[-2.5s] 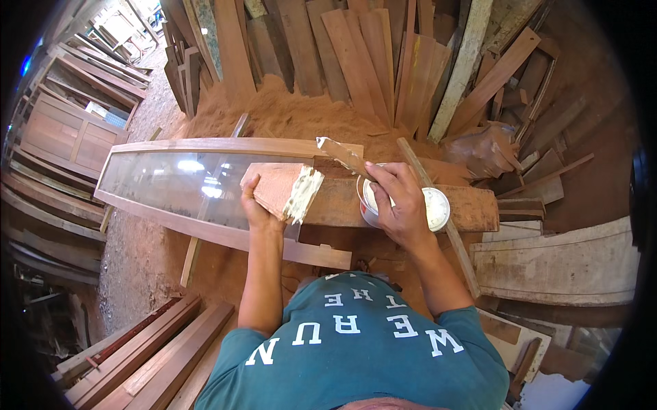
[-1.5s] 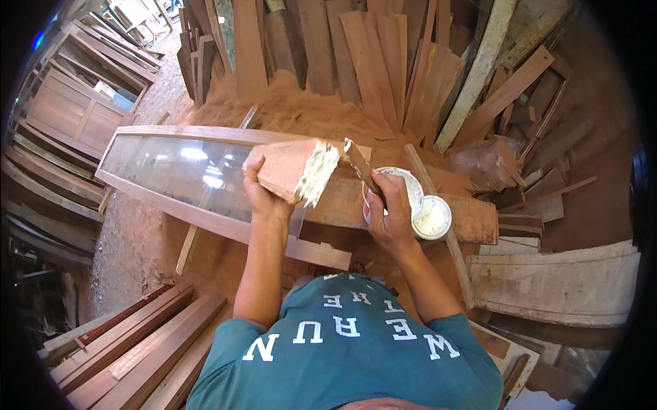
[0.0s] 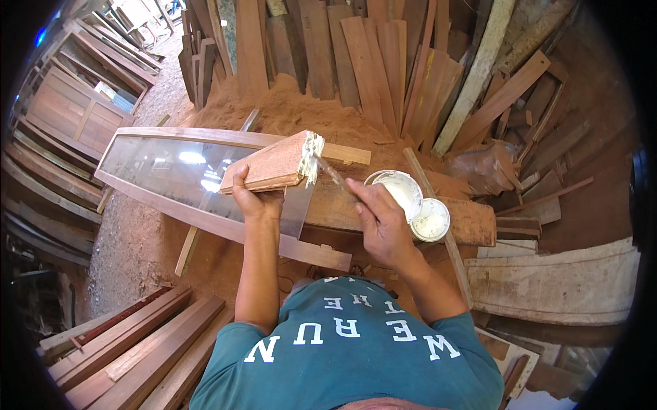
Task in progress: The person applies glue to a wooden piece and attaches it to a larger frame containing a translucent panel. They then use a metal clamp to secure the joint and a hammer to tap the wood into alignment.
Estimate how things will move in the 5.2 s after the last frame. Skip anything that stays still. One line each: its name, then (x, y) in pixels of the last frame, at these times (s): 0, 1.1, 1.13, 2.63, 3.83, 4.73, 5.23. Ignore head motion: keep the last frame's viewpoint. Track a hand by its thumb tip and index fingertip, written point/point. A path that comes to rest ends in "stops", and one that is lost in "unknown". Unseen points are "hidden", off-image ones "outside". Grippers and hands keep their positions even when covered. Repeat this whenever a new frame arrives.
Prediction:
short wooden board with glued ends: (273, 165) (271, 185) (269, 187) (281, 184) (289, 196) (265, 183) (257, 184)
wooden glue spreader stick: (337, 179) (343, 167) (338, 175) (363, 193) (332, 197) (366, 170) (353, 218)
left hand: (243, 167)/(254, 157) (243, 178)/(259, 164) (242, 179)/(258, 166) (254, 181)/(268, 170) (271, 170)/(299, 164) (230, 166)/(243, 153) (226, 168)/(235, 159)
right hand: (361, 208)/(352, 182) (373, 194)/(367, 174) (371, 196)/(364, 178) (366, 208)/(368, 183) (353, 201)/(342, 186) (411, 194)/(400, 169) (394, 229)/(372, 209)

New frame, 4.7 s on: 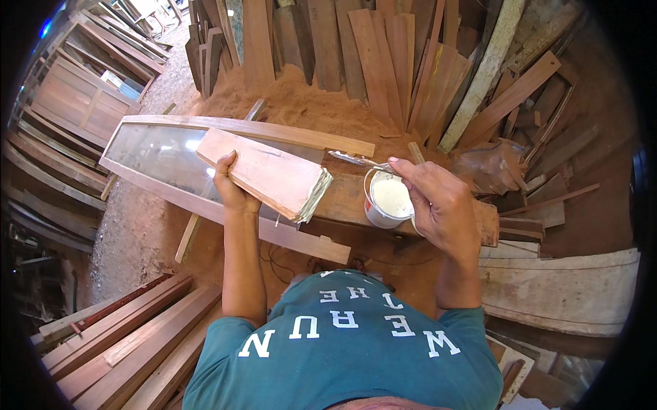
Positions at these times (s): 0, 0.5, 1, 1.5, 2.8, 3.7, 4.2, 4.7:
short wooden board with glued ends: (264, 172) (256, 173) (269, 178) (239, 191) (258, 222) (261, 224) (268, 224) (254, 231)
wooden glue spreader stick: (361, 161) (344, 210) (338, 157) (448, 217) (416, 169) (400, 183) (393, 182) (404, 190)
white and red glue bucket: (388, 199) (388, 199) (388, 199) (388, 199) (388, 199) (388, 199) (388, 199) (364, 185)
round white bucket lid: (436, 209) (436, 209) (436, 209) (434, 217) (396, 193) stops
left hand: (229, 155)/(243, 142) (224, 157)/(235, 148) (236, 157)/(246, 149) (219, 180)/(233, 171) (239, 209)/(246, 202) (243, 211)/(251, 205) (249, 210)/(256, 205) (237, 220)/(244, 215)
right hand: (408, 188)/(396, 161) (389, 223)/(366, 201) (382, 190)/(364, 166) (447, 227)/(452, 226) (423, 189)/(426, 187) (410, 195)/(418, 182) (388, 199)/(393, 186) (380, 182)/(386, 165)

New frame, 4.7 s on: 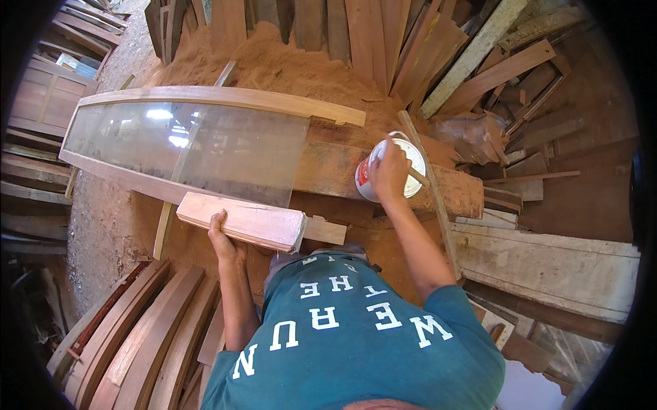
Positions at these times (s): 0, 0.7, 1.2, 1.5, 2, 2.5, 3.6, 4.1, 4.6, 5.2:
short wooden board with glued ends: (242, 221) (269, 171) (348, 218) (361, 254) (368, 260) (350, 245) (308, 159) (343, 172) (330, 158) (330, 131)
wooden glue spreader stick: (413, 172) (426, 230) (374, 297) (355, 296) (357, 302) stops
white and red glue bucket: (382, 174) (409, 226) (366, 296) (352, 296) (358, 300) (351, 298) stops
round white bucket lid: (398, 168) (421, 230) (372, 297) (356, 295) (358, 302) stops
left hand: (222, 212)/(228, 203) (262, 156)/(266, 153) (356, 210)/(352, 196) (366, 254)/(361, 241) (372, 269)/(367, 261) (358, 243)/(353, 238) (300, 150)/(300, 145) (338, 170)/(335, 161) (330, 160)/(325, 151) (334, 143)/(332, 138)
right hand: (381, 159)/(388, 140) (445, 247)/(449, 241) (370, 299)/(368, 300) (348, 301)/(346, 302) (360, 301)/(360, 301) (397, 276)/(402, 262) (306, 189)/(311, 170) (351, 190)/(350, 184) (331, 173)/(349, 162) (356, 151)/(349, 149)

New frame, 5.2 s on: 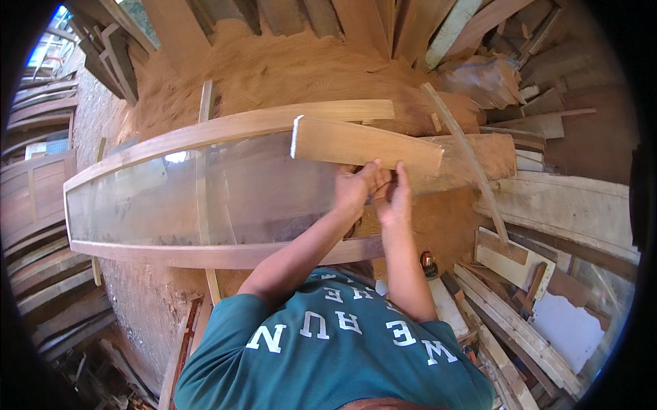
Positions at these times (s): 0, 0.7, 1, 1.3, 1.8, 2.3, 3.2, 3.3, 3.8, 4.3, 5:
short wooden board with glued ends: (366, 146) (421, 162) (392, 166) (360, 171) (326, 185) (308, 181) (331, 142) (310, 147) (278, 154) (278, 148) (278, 148)
long wooden frame with glass panel: (203, 195) (203, 195) (203, 195) (203, 195) (203, 195) (203, 195) (203, 195) (203, 195) (203, 195) (190, 204) (194, 195)
long thin wooden support batten: (202, 191) (202, 191) (202, 191) (202, 191) (202, 191) (202, 191) (202, 191) (202, 191) (205, 200) (210, 191) (314, 177)
left hand: (379, 163)/(372, 154) (233, 184)/(232, 176) (198, 207)/(193, 201) (201, 233)/(196, 227) (220, 204)/(217, 197) (238, 175)/(236, 166) (207, 261)/(201, 255) (215, 275)/(208, 270) (229, 290)/(204, 288) (225, 282)/(217, 274) (311, 283)/(303, 271)
right hand: (402, 162)/(390, 157) (450, 149)/(436, 143) (413, 149)/(400, 148) (375, 150)/(365, 152) (336, 163)/(333, 167) (317, 159)/(316, 164) (338, 118)/(340, 119) (315, 118)/(318, 120) (280, 127)/(291, 127) (342, 86)/(355, 91) (343, 85)/(353, 91)

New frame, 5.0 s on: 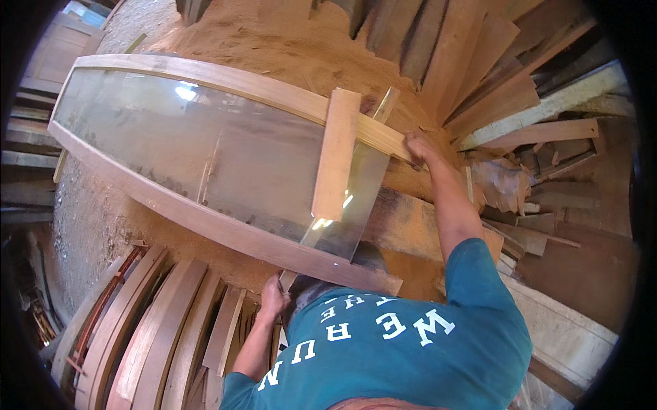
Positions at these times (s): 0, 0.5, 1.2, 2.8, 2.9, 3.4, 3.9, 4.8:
short wooden board with glued ends: (336, 154) (336, 154) (336, 154) (336, 154) (336, 154) (337, 152) (360, 183) (396, 202)
long wooden frame with glass panel: (216, 150) (224, 155) (229, 154) (239, 157) (239, 157) (239, 157) (244, 154) (270, 171)
long thin wooden support batten: (336, 195) (342, 185) (367, 196) (371, 207) stops
left hand: (284, 292)/(281, 278) (303, 295)/(297, 287) (323, 298)/(319, 275) (307, 216)/(297, 203) (306, 201)/(295, 185) (286, 152)/(284, 141) (310, 96)/(309, 89) (361, 113)/(340, 112)
right hand: (408, 130)/(410, 139) (406, 129)/(413, 128) (402, 129)/(406, 131) (404, 240)/(407, 235) (404, 236)/(407, 230) (323, 159)/(357, 143) (347, 194)/(378, 180) (379, 215)/(410, 208)

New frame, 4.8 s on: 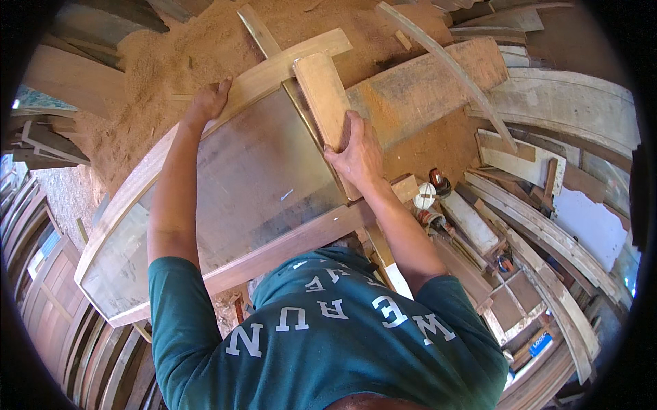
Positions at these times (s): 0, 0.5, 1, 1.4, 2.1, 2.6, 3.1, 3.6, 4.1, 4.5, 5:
right hand: (330, 147)/(354, 111) (329, 152)/(351, 118) (330, 154)/(353, 118) (328, 155)/(353, 119) (329, 155)/(352, 127) (331, 156)/(350, 128) (326, 151)/(349, 122) (326, 151)/(347, 125) (329, 145)/(345, 125) (344, 125)/(347, 131) (346, 124)/(349, 134)

